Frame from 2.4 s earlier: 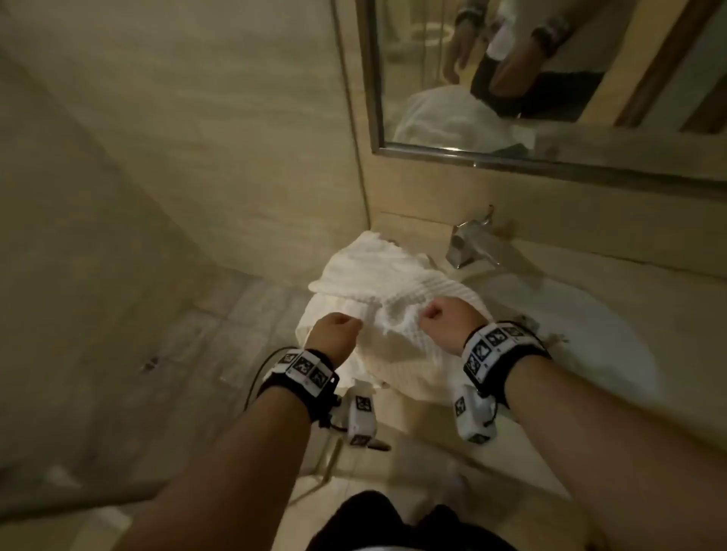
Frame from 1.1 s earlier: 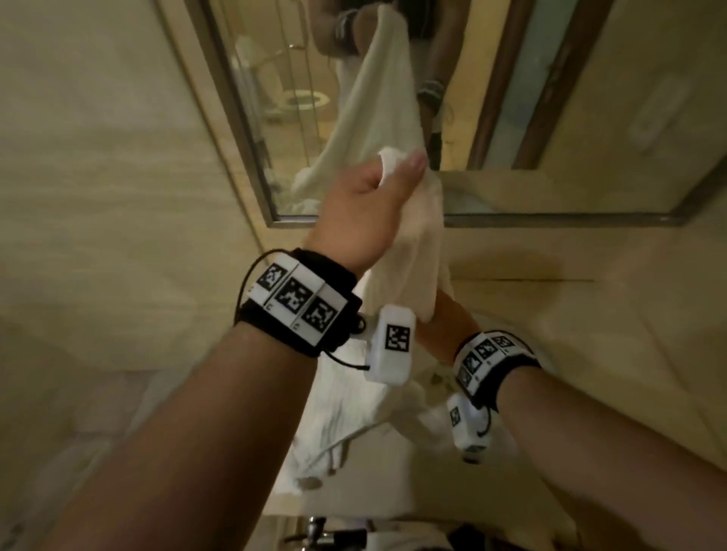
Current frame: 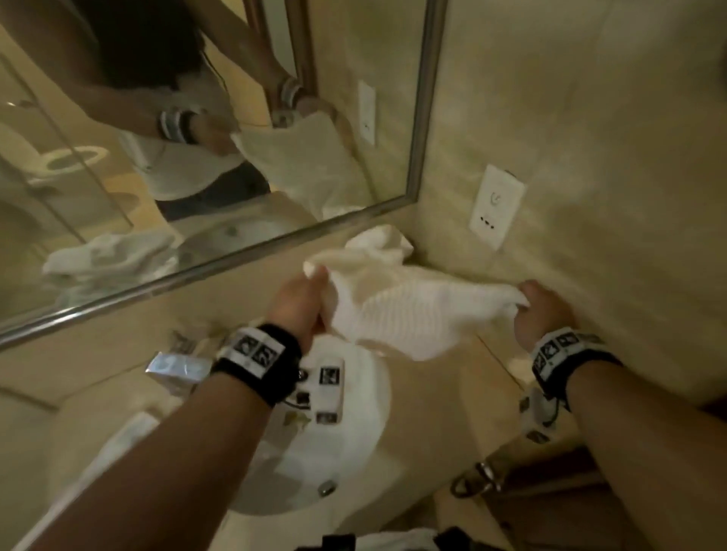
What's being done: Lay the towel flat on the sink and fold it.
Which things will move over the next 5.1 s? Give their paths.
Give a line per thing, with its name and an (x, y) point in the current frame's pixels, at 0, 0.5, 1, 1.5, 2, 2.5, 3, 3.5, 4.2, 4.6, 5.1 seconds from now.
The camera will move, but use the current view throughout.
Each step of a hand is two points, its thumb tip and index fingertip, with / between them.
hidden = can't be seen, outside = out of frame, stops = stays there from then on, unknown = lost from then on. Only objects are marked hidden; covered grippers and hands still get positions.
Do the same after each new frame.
white textured towel: (398, 301) (433, 405) (418, 395) (403, 381) (387, 363) (399, 370) (400, 367) (367, 368) (359, 358) (396, 344) (423, 362)
left hand: (322, 264)/(337, 285) (399, 467)/(393, 476) (361, 411)/(355, 432) (348, 388)/(350, 406) (340, 360)/(336, 384) (368, 380)/(373, 380) (356, 379)/(355, 389) (294, 353)/(290, 361) (269, 311)/(272, 307) (362, 264)/(357, 246) (385, 384)/(378, 396)
right hand: (522, 305)/(519, 294) (528, 450)/(527, 447) (461, 384)/(461, 384) (397, 333)/(402, 306) (408, 339)/(403, 321) (399, 319)/(406, 308) (391, 297)/(396, 291) (390, 328)/(390, 321) (408, 338)/(416, 318) (417, 328)/(423, 315) (440, 358)/(466, 388)

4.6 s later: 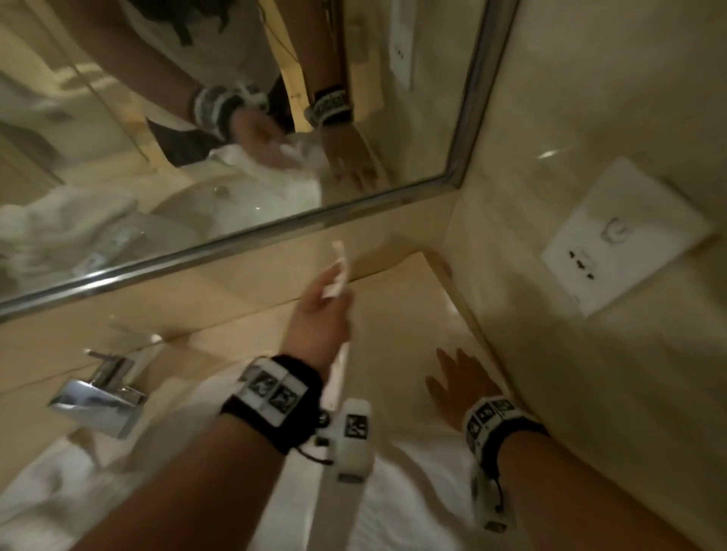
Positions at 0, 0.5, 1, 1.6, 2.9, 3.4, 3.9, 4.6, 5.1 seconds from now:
white textured towel: (392, 415) (430, 436) (430, 452) (453, 519) (441, 442) (435, 408) (401, 419) (394, 421) (384, 417)
left hand: (351, 297)/(347, 268) (370, 461)/(358, 479) outside outside (390, 455)/(389, 476) (400, 384)/(388, 372) (354, 365)/(327, 347) (337, 365)/(328, 349) (303, 348)/(302, 353)
right hand: (431, 376)/(443, 351) (456, 434)/(487, 485) (424, 480)/(456, 521) outside (466, 423)/(479, 400) (456, 353)/(471, 360) (398, 311)/(397, 315) (402, 314)/(409, 326) (396, 310)/(405, 333)

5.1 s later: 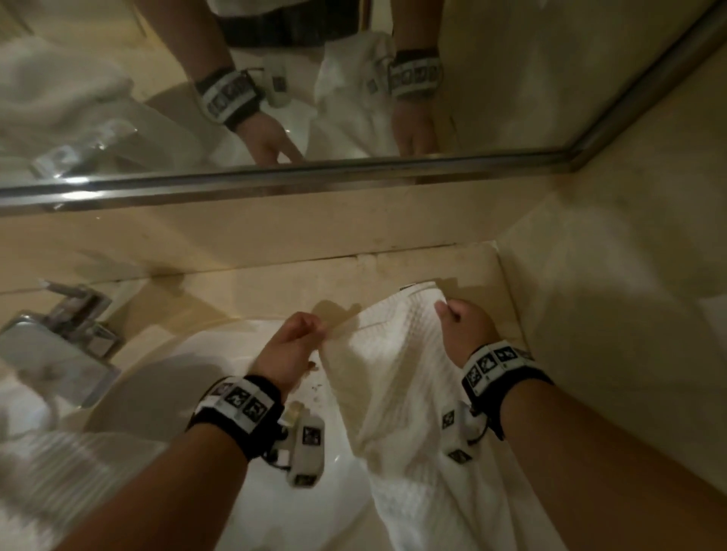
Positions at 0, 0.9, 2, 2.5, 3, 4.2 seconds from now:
white textured towel: (409, 426) (414, 446) (445, 440) (451, 444) (427, 448) (434, 523)
left hand: (325, 325)/(323, 331) (329, 341)/(326, 345) (397, 426)/(382, 439) (410, 432)/(391, 451) (377, 358)/(357, 369) outside
right hand: (441, 301)/(446, 330) (450, 340)/(457, 335) (514, 404)/(516, 408) (509, 426)/(539, 408) (487, 387)/(503, 412) outside

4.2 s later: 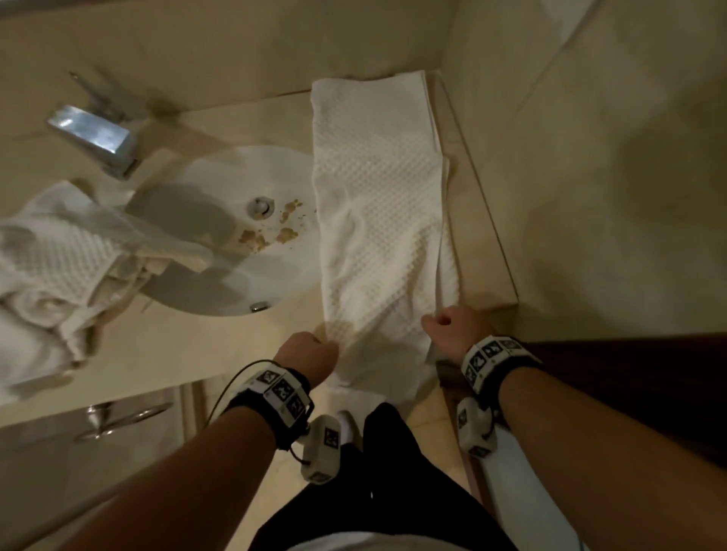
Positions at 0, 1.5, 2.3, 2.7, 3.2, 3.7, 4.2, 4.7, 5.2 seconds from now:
white textured towel: (381, 239) (372, 269) (361, 281) (358, 279) (360, 286) (360, 284) (359, 293) (375, 283) (385, 266)
right hand: (425, 317)/(448, 333) (406, 350)/(392, 371) (402, 428)/(388, 395) (398, 415)/(389, 404) (392, 347)/(402, 372) (403, 416)/(398, 407) (383, 430)/(384, 429) (400, 385)/(398, 394) (405, 364)/(390, 362)

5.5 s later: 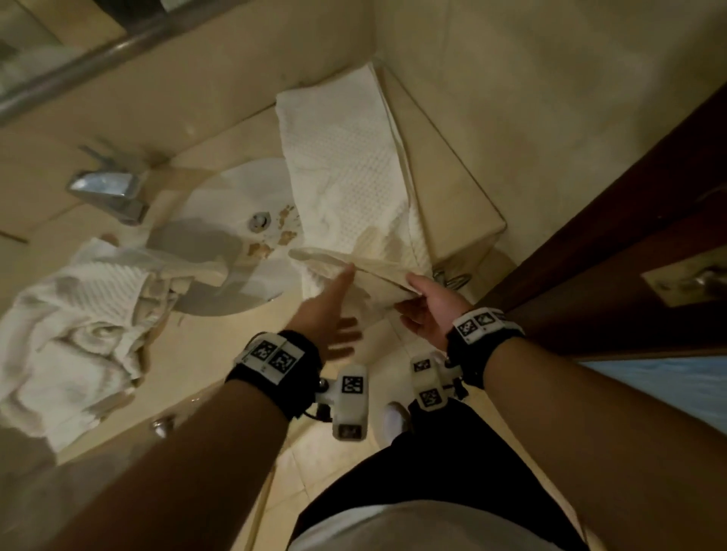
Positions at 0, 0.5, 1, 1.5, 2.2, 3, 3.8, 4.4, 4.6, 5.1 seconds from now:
white textured towel: (354, 204) (349, 199) (346, 204) (346, 212) (328, 206) (362, 246) (360, 225) (352, 202) (354, 200) (360, 199)
left hand: (356, 265)/(352, 309) (381, 294)/(380, 312) (379, 300)/(376, 304) (339, 290)/(349, 312) (257, 260)/(258, 273) (358, 393)/(355, 401) (337, 319)/(340, 331) (328, 236)/(326, 244) (337, 221)/(332, 224) (324, 203)/(319, 204)
right hand: (405, 277)/(400, 284) (393, 259)/(402, 275) (412, 281)/(418, 301) (412, 307)/(411, 307) (414, 227)/(421, 234) (487, 330)/(497, 340) (453, 283)/(451, 293) (403, 202)/(420, 213) (394, 201)/(416, 204) (392, 150)/(401, 155)

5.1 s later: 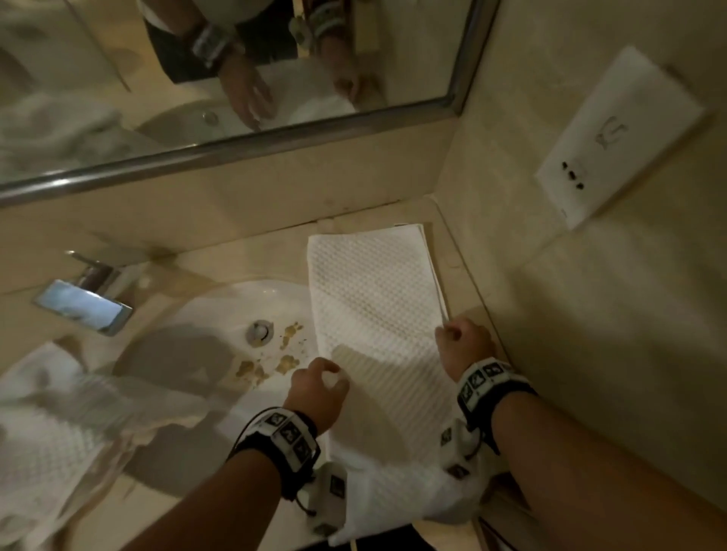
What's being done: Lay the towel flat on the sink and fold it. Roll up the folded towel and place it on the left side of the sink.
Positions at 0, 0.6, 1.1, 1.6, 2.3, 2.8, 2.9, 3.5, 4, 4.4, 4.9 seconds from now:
white textured towel: (386, 369) (386, 351) (387, 352) (382, 339) (392, 336) (393, 336) (393, 336) (392, 347) (390, 352) (391, 346) (393, 345)
left hand: (347, 376)/(339, 371) (337, 353)/(319, 347) (330, 336)/(332, 346) (334, 304)/(324, 316) (332, 286)/(325, 287) (379, 387)/(371, 396) (402, 428)/(391, 435) (387, 528)/(389, 478) (370, 532)/(362, 503) (353, 488)/(351, 484) (346, 490)/(325, 483)
right hand: (436, 329)/(443, 330) (425, 289)/(445, 290) (420, 319)/(438, 332) (409, 290)/(426, 298) (443, 270)/(444, 271) (453, 365)/(460, 365) (437, 380)/(444, 381) (422, 524)/(416, 487) (434, 502)/(438, 500) (430, 476)/(436, 481) (430, 476)/(450, 467)

